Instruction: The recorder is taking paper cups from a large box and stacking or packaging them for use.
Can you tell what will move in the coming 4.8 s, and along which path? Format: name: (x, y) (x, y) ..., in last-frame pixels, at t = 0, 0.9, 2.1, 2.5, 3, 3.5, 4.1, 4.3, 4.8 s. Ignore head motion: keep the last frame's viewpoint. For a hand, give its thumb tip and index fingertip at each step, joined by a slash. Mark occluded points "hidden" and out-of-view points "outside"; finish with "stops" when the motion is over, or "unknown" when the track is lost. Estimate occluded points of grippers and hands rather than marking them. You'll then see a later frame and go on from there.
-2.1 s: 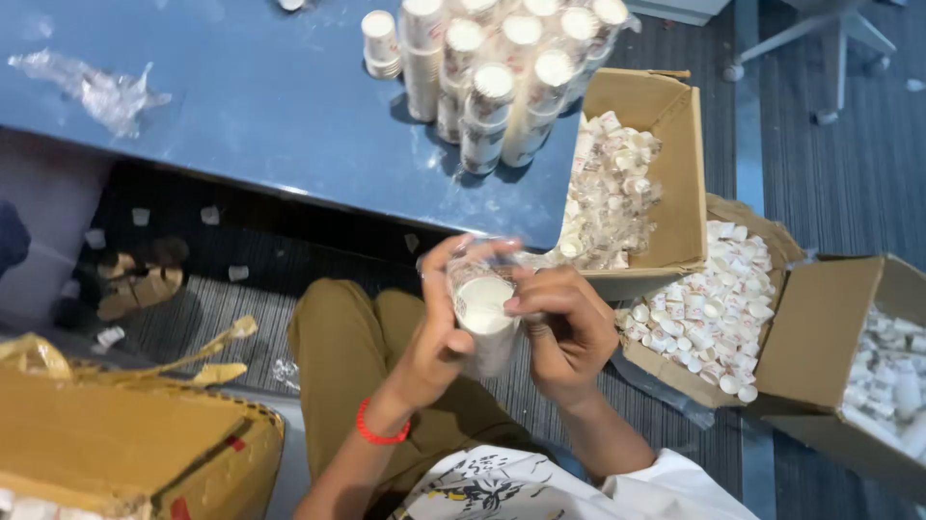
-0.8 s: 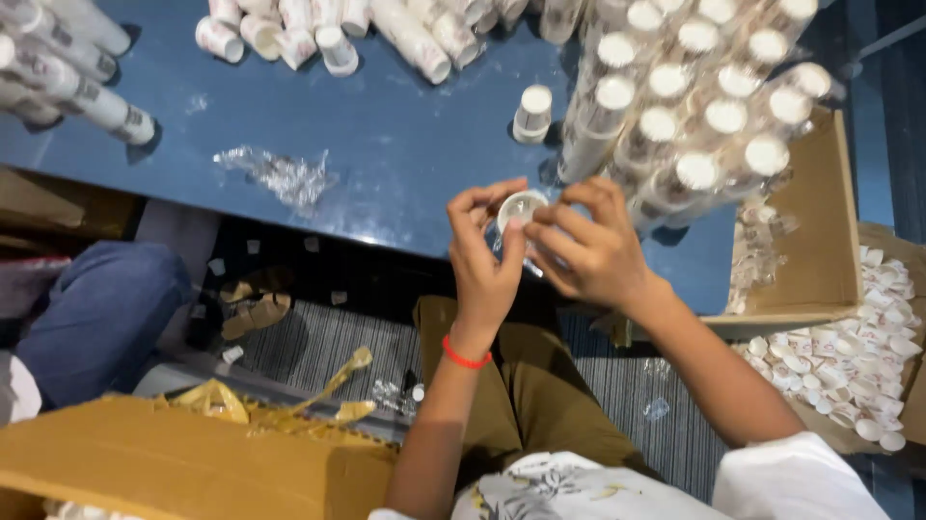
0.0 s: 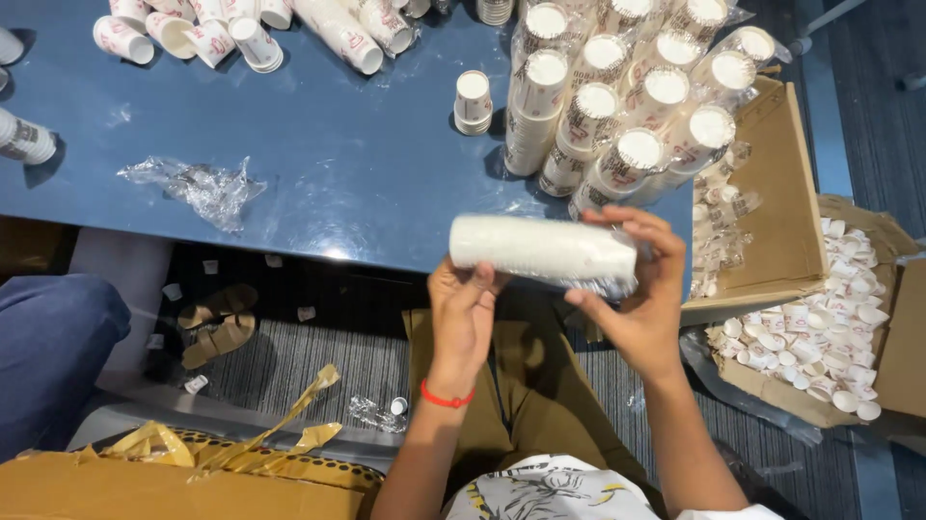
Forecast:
plastic-wrapped stack of paper cups: (544, 251) (562, 212) (442, 449) stops
left hand: (488, 262)/(490, 246) (593, 496)/(590, 475) (573, 347)/(569, 344) (556, 345)/(556, 342) (459, 470)/(465, 460) outside outside outside outside
right hand: (562, 294)/(628, 227) (544, 235)/(579, 193) (632, 322)/(626, 318) (620, 334)/(611, 326) (551, 365)/(542, 363) (378, 484)/(370, 495) outside outside outside

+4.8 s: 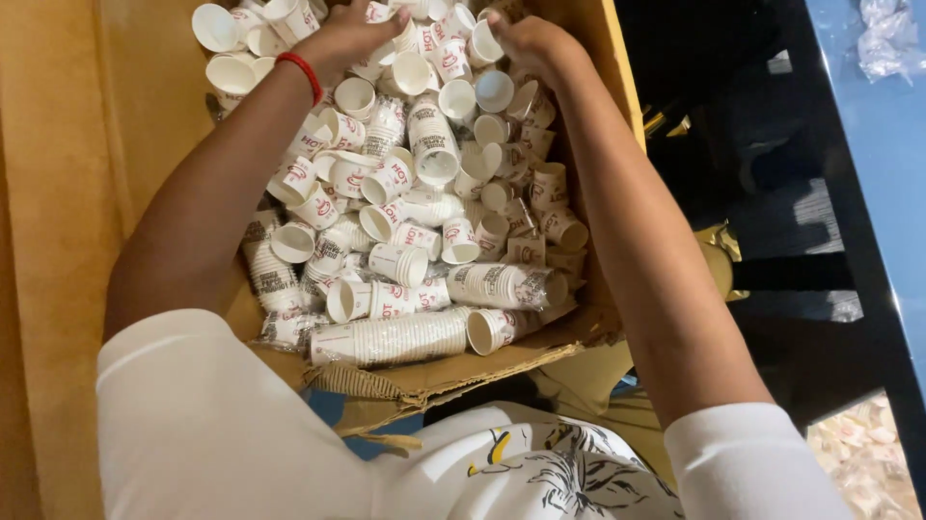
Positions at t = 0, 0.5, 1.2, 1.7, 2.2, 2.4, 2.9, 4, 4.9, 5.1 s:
bunch of loose paper cups: (434, 40) (465, 56) (482, 26) (553, 1) outside outside outside hidden hidden hidden
growing stack of paper cups: hidden hidden hidden hidden hidden hidden hidden (859, 247) (918, 260) (914, 271)
left hand: (408, 16)/outside (471, 28)/(458, 17) outside unknown
right hand: (486, 13)/(506, 44) (482, 28)/(500, 39) outside outside outside outside outside outside outside (919, 273)/outside

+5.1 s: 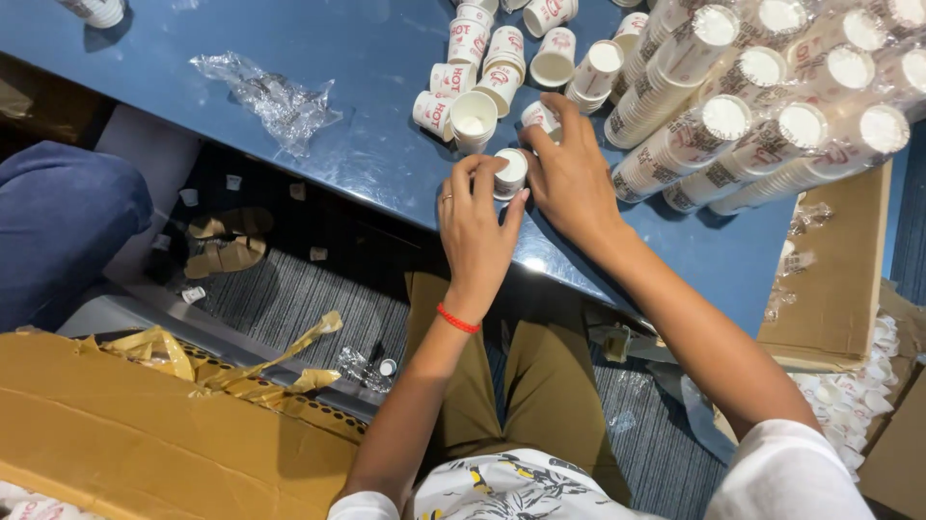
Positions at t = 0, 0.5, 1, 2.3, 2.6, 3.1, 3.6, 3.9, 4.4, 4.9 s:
growing stack of paper cups: (508, 172) (529, 192) (518, 225) (440, 187) (421, 188) (423, 184) (415, 194) (415, 194) (415, 194) (438, 184)
white printed paper cup: (540, 120) (562, 135) (546, 183) hidden hidden hidden hidden hidden hidden hidden
white printed paper cup: (473, 120) (473, 120) (456, 152) (452, 172) hidden hidden hidden hidden hidden hidden
white printed paper cup: (496, 90) (496, 90) (496, 90) (496, 90) (496, 90) (496, 90) (499, 98) (508, 109) (475, 163) (451, 174)
white printed paper cup: (433, 113) (433, 113) (433, 113) (433, 113) (433, 113) (433, 113) (433, 113) (442, 102) (420, 133) (383, 153)
left hand: (522, 190)/(497, 159) (493, 189)/(473, 139) (487, 152)/(462, 135) (485, 188)/(444, 151) (482, 183)/(422, 138) (486, 184)/(428, 143) (480, 199)/(420, 143) (448, 141)/(442, 90) (431, 136)/(418, 99) (395, 144)/(391, 108)
right hand: (521, 156)/(522, 128) (549, 157)/(571, 120) (514, 199)/(551, 177) (494, 201)/(494, 102) (501, 185)/(502, 119) (505, 147)/(495, 104) (511, 128)/(491, 93) (497, 125)/(524, 82) (480, 176)/(463, 124) (452, 200)/(450, 131)

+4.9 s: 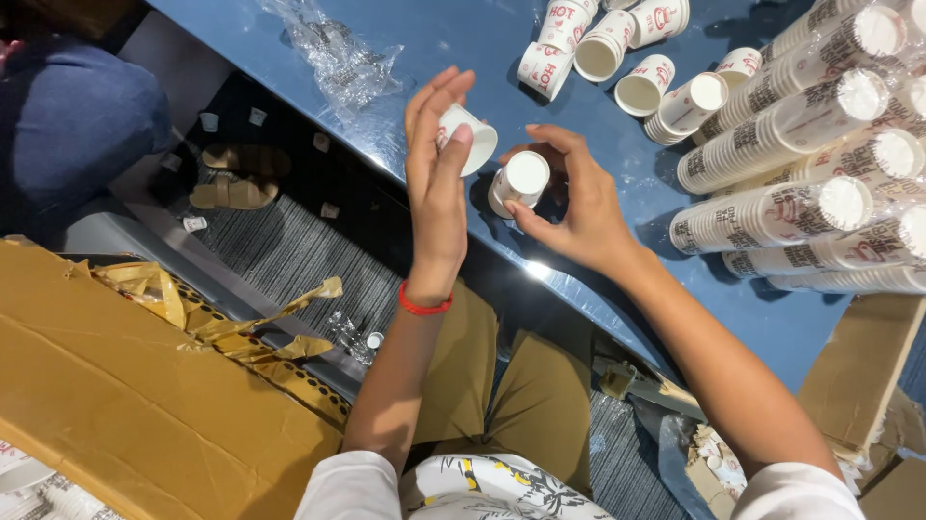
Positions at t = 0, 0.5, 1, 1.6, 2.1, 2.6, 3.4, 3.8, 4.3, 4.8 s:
growing stack of paper cups: (517, 185) (560, 186) (599, 203) (603, 194) (610, 192) (636, 146) (578, 134) stops
white printed paper cup: (464, 140) (565, 177) hidden hidden hidden hidden hidden hidden hidden hidden
white printed paper cup: (543, 69) (543, 69) (543, 69) (550, 110) (636, 95) (653, 136) hidden hidden hidden hidden
short stack of paper cups: (686, 108) (675, 110) (664, 111) (665, 144) (688, 154) hidden hidden hidden hidden hidden
left hand: (474, 132)/(479, 93) (591, 205)/(568, 123) (597, 203)/(577, 116) (567, 110)/(561, 62) (609, 80)/(635, 75) (662, 173)/(663, 105) (336, 518)/(311, 512) unknown
right hand: (512, 203)/(529, 130) (639, 150)/(636, 92) (625, 133)/(680, 67) (596, 180)/(661, 128) (611, 180)/(724, 124) (576, 168)/(682, 79) (498, 298)/(519, 284) (112, 498)/(98, 501) (91, 390)/(32, 353) (180, 362)/(155, 352)

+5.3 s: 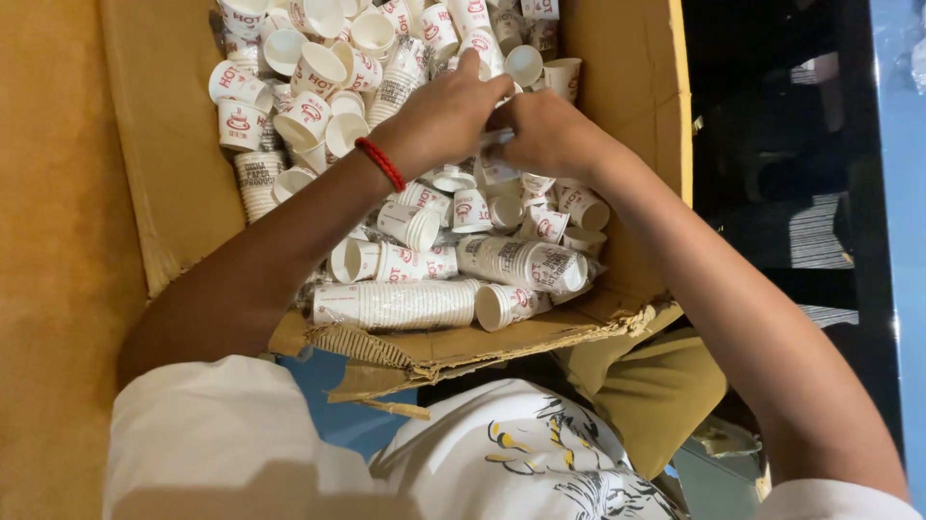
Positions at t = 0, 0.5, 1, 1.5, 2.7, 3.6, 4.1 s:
few nested paper cups: hidden (476, 66) (456, 120) (439, 166) (573, 17) outside outside
clear plastic cup wrapper: hidden (537, 29) (514, 61) (499, 97) hidden hidden hidden
left hand: (480, 135)/(500, 98) (466, 105)/(460, 57) (516, 93)/(521, 25) (411, 170)/(444, 139) (579, 90)/(595, 4) outside outside
right hand: (499, 164)/(495, 146) (533, 16)/outside (527, 25)/(520, 14) (542, 78)/(526, 67) (705, 56)/(734, 36) outside outside

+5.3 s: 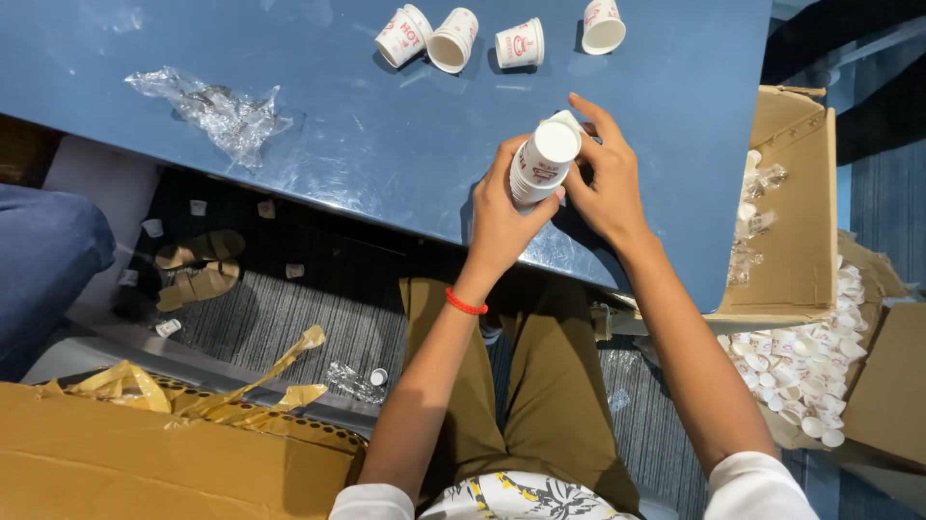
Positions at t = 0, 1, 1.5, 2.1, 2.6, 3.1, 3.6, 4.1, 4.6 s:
growing stack of paper cups: (540, 163) (531, 164) (579, 120) (590, 111) (590, 111) (590, 111) (590, 111) (587, 113) (578, 130)
narrow clear plastic sleeve: hidden hidden hidden hidden (764, 165) (617, 39) stops
wide clear plastic sleeve: hidden hidden hidden hidden (752, 181) (680, 66) (657, 67) stops
left hand: (562, 189)/(536, 139) (534, 191)/(530, 160) (594, 180)/(520, 106) (574, 180)/(524, 118) (580, 175)/(516, 105) (595, 180)/(531, 96) (586, 180)/(517, 98) (588, 169)/(534, 102) (581, 184)/(524, 107)
right hand: (563, 159)/(552, 129) (511, 177)/(553, 143) (717, 220)/(723, 205) (617, 240)/(622, 240) (786, 193)/(788, 183) (692, 99)/(705, 60) (736, 166)/(746, 152) (652, 234)/(660, 208) (693, 251)/(715, 221)

